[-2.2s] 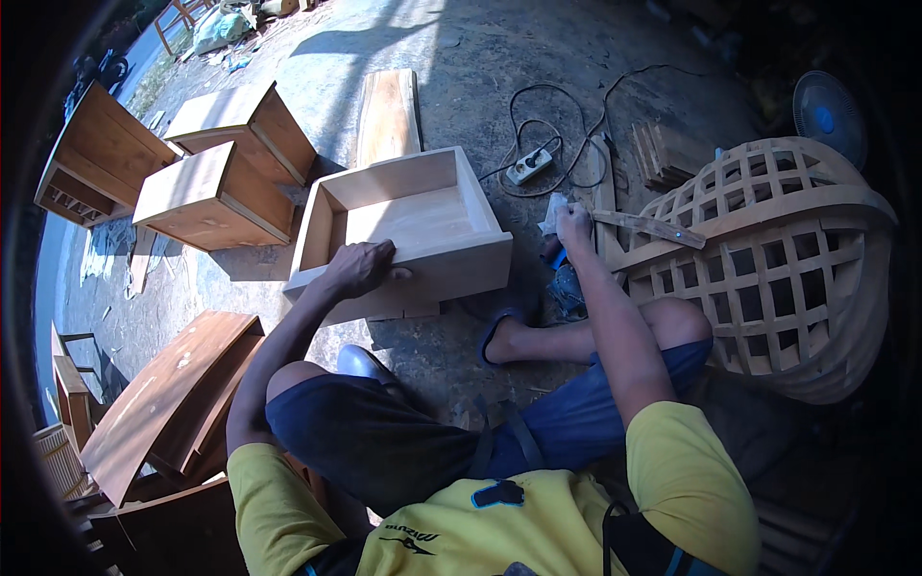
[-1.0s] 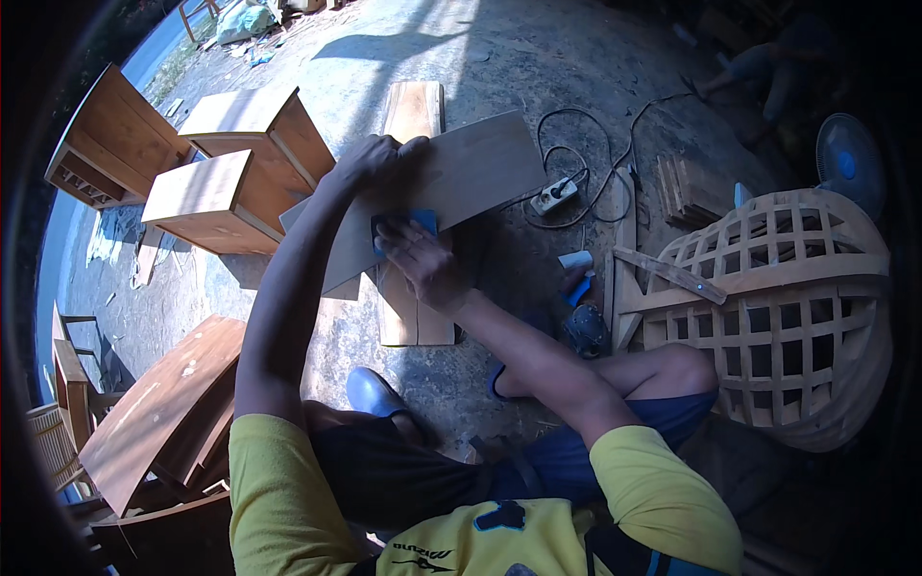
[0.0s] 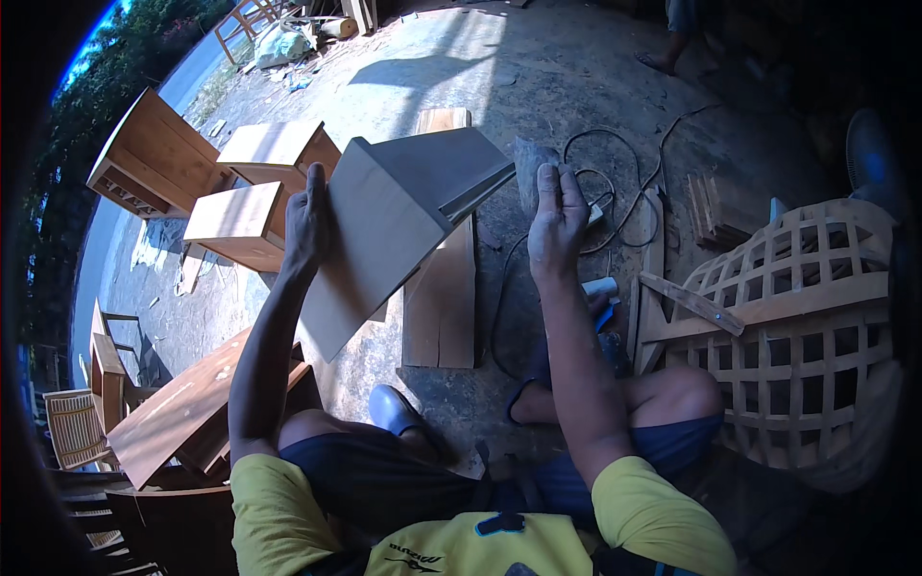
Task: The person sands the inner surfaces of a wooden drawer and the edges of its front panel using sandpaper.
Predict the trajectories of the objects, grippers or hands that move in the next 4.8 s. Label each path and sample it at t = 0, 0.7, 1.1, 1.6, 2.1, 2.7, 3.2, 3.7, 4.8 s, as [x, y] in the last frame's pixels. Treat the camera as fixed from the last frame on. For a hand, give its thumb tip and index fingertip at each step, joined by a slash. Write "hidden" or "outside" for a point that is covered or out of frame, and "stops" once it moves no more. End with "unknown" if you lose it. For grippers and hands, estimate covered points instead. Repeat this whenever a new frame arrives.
light wooden drawer with metal runners: [401, 223] [416, 274] [426, 309] [393, 327] [403, 319] [399, 305] [401, 313] [388, 320] [400, 307]
blue-backed sandpaper piece: [534, 167] [297, 280] [313, 308] [428, 229] [418, 277] [338, 380] [374, 364] [455, 303] [437, 315]
left hand: [312, 167]/[330, 213] [271, 298]/[314, 293] [275, 303]/[321, 320] [270, 317]/[302, 329] [271, 293]/[306, 313] [265, 288]/[302, 307] [264, 293]/[293, 313] [257, 299]/[283, 318] [268, 275]/[305, 297]
right hand: [546, 167]/[529, 179] [313, 290]/[312, 277] [322, 320]/[323, 307] [429, 267]/[420, 244] [437, 285]/[434, 275] [362, 361]/[349, 368] [405, 342]/[390, 345] [460, 300]/[449, 304] [445, 307]/[431, 313]

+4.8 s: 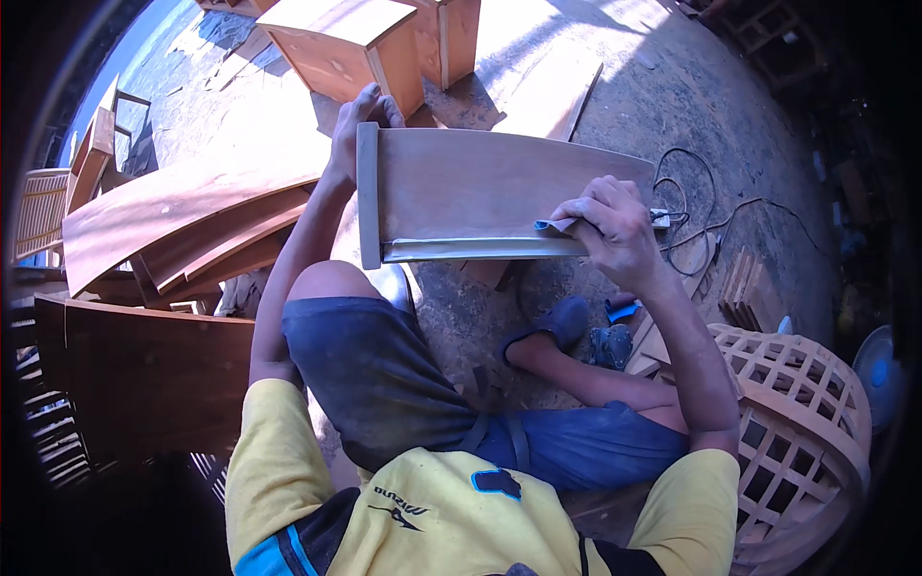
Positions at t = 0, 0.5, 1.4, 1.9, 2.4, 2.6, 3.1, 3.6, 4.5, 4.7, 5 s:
light wooden drawer with metal runners: [497, 194] [515, 189] [493, 187] [497, 169] [482, 149] [491, 145] [518, 171] [518, 143] [482, 167] [484, 173] [466, 184]
blue-backed sandpaper piece: [556, 226] [550, 225] [682, 209] [644, 125] [675, 193] [581, 188] [595, 180] [645, 214] [668, 125] [662, 175] [620, 172]
left hand: [372, 84]/[394, 129] [394, 73]/[411, 123] [345, 90]/[362, 124] [348, 98]/[370, 134] [335, 88]/[372, 100] [388, 61]/[407, 87] [518, 110]/[519, 123] [548, 183]/[522, 151] [558, 188]/[536, 174] [566, 183]/[542, 171] [538, 180]/[524, 171]
right hand: [566, 223]/[553, 221] [549, 221]/[538, 217] [675, 210]/[673, 203] [606, 122]/[614, 127] [677, 177]/[670, 185] [585, 189]/[575, 191] [604, 172]/[588, 174] [647, 204]/[647, 191] [664, 121]/[662, 130] [657, 156]/[665, 157] [619, 178]/[625, 177]

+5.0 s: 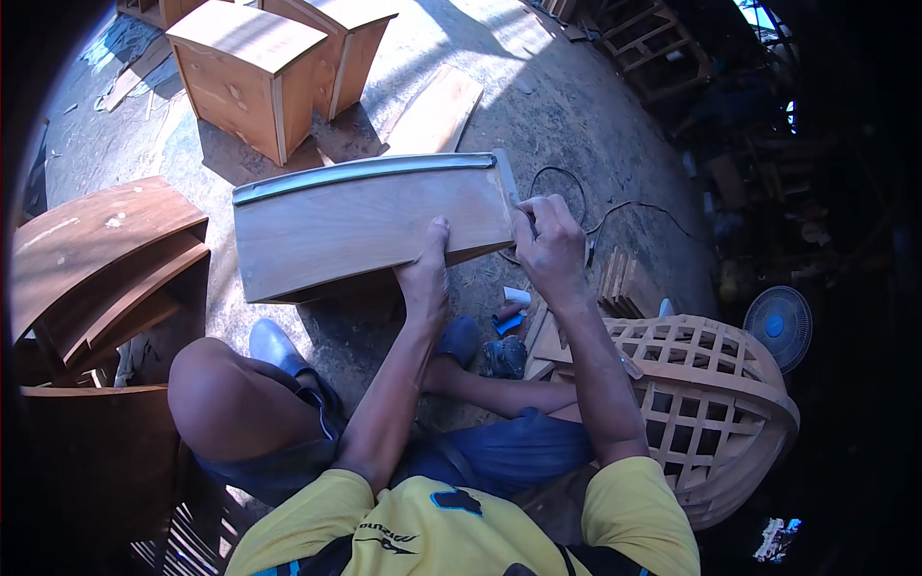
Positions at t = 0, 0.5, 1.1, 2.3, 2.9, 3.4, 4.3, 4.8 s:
light wooden drawer with metal runners: [372, 223] [381, 234] [385, 232] [375, 238] [381, 236] stops
blue-backed sandpaper piece: [520, 206] [522, 200] [525, 208] [502, 219] [502, 233] [495, 217] [497, 186] [522, 221]
left hand: [445, 218]/[426, 208] [461, 231]/[443, 219] [468, 233]/[447, 219] [454, 234]/[433, 220] [458, 228]/[437, 215] [467, 236]/[448, 222] [474, 239]/[459, 227] [470, 236]/[458, 226]
right hand: [519, 212]/[524, 211] [524, 214]/[524, 206] [530, 212]/[531, 206] [513, 232]/[514, 228] [517, 226]/[519, 226] [509, 224]/[507, 219] [505, 197]/[505, 193] [528, 222]/[530, 219]

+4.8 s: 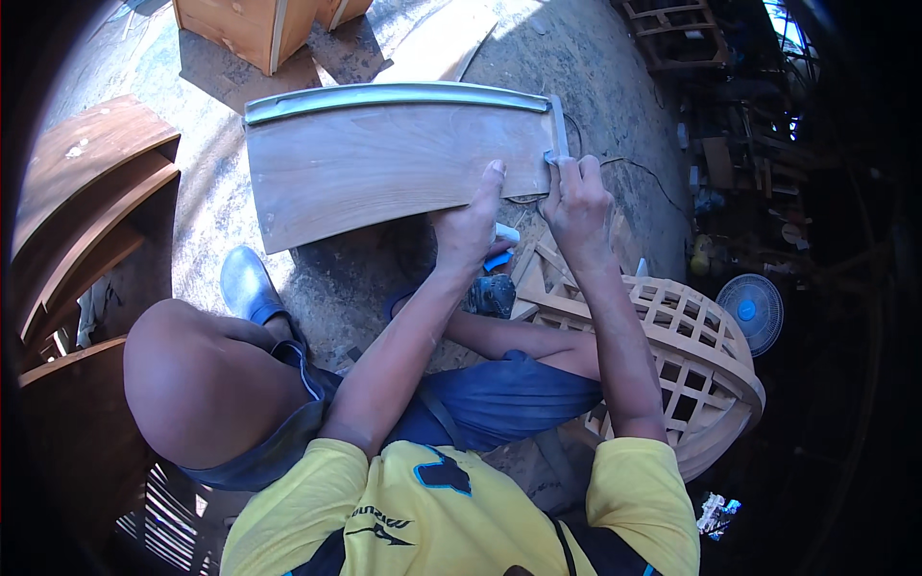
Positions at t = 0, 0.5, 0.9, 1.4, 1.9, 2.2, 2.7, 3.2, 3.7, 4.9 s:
light wooden drawer with metal runners: [399, 158] [404, 158] [401, 156] [395, 164] [402, 149] [402, 149] [402, 149] [388, 144] [375, 147] [390, 152]
blue-backed sandpaper piece: [552, 160] [559, 252] [552, 163] [551, 130] [556, 209] [521, 198] [513, 101] [496, 122] [496, 116] [313, 130]
left hand: [501, 166]/[483, 153] [502, 167]/[475, 150] [498, 170]/[471, 151] [499, 175]/[475, 158] [539, 211]/[540, 221] [524, 189]/[520, 172] [503, 150]/[505, 121] [493, 151]/[519, 122] [489, 149]/[527, 128] [301, 172]/[345, 127]
right hand: [558, 161]/[560, 159] [560, 231]/[562, 221] [552, 186]/[553, 179] [548, 144]/[549, 143] [574, 193]/[569, 178] [532, 186]/[527, 177] [570, 171]/[565, 164] [541, 145]/[531, 137] [542, 148]/[530, 137] [553, 154]/[536, 147]

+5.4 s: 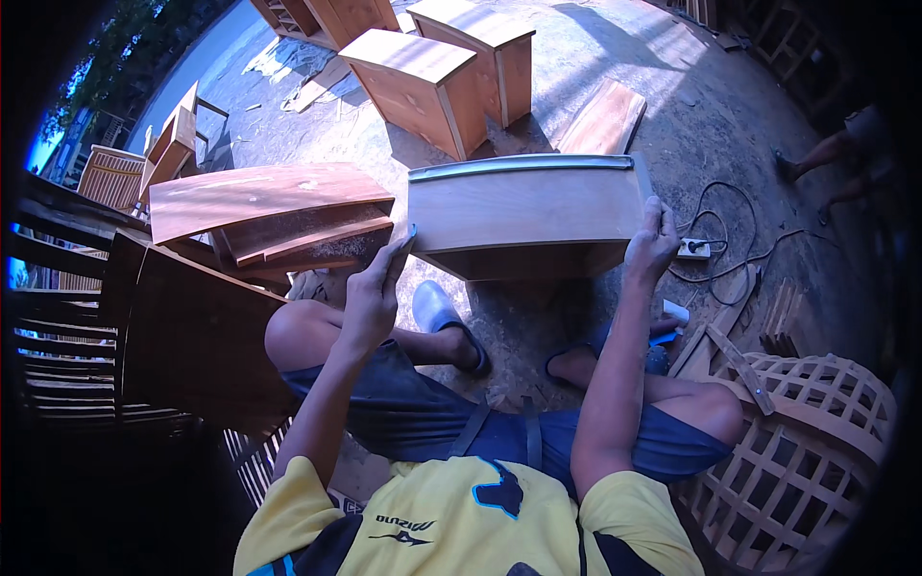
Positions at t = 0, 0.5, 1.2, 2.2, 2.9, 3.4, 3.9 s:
blue-backed sandpaper piece: [409, 235] [570, 202] [546, 184] [578, 207] [542, 212] [575, 206] [413, 186]
left hand: [397, 251]/[402, 227] [555, 228]/[589, 212] [541, 226]/[568, 203] [563, 241]/[600, 226] [542, 255]/[572, 224] [566, 245]/[594, 220] [401, 205]/[414, 188]
right hand: [659, 202]/[649, 201] [636, 206]/[630, 203] [637, 199]/[634, 197] [634, 196]/[630, 196] [640, 200]/[627, 195] stops

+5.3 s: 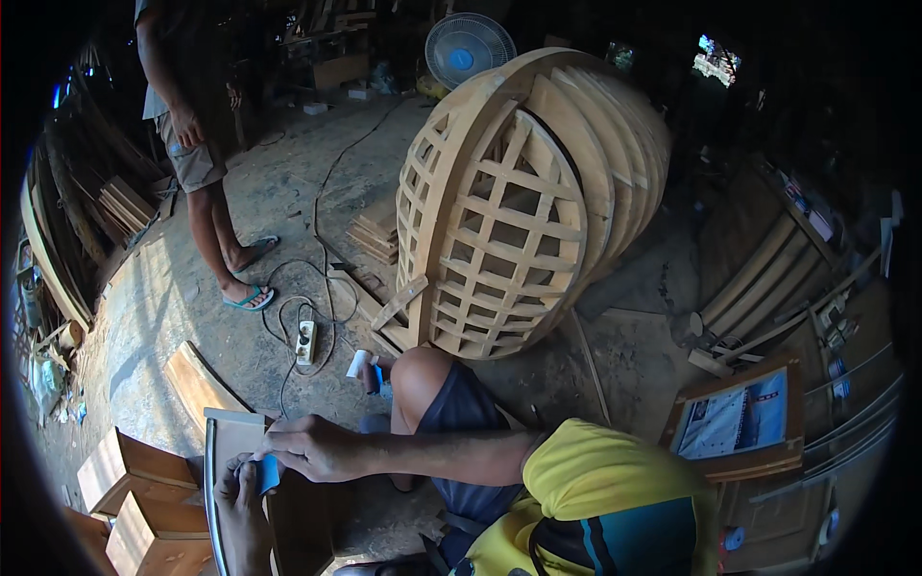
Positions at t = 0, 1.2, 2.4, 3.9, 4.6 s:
light wooden drawer with metal runners: [256, 497] [252, 503] [249, 518] [246, 523] [249, 515]
blue-backed sandpaper piece: [267, 469] [266, 465] [235, 428] [237, 432] [235, 422]
left hand: [246, 467]/[253, 459] [287, 479]/[280, 466] [289, 491]/[215, 455] stops
right hand: [273, 455]/[267, 452] [285, 462]/[282, 449] [244, 428]/[233, 417] [255, 440]/[237, 428] [251, 429]/[242, 422]

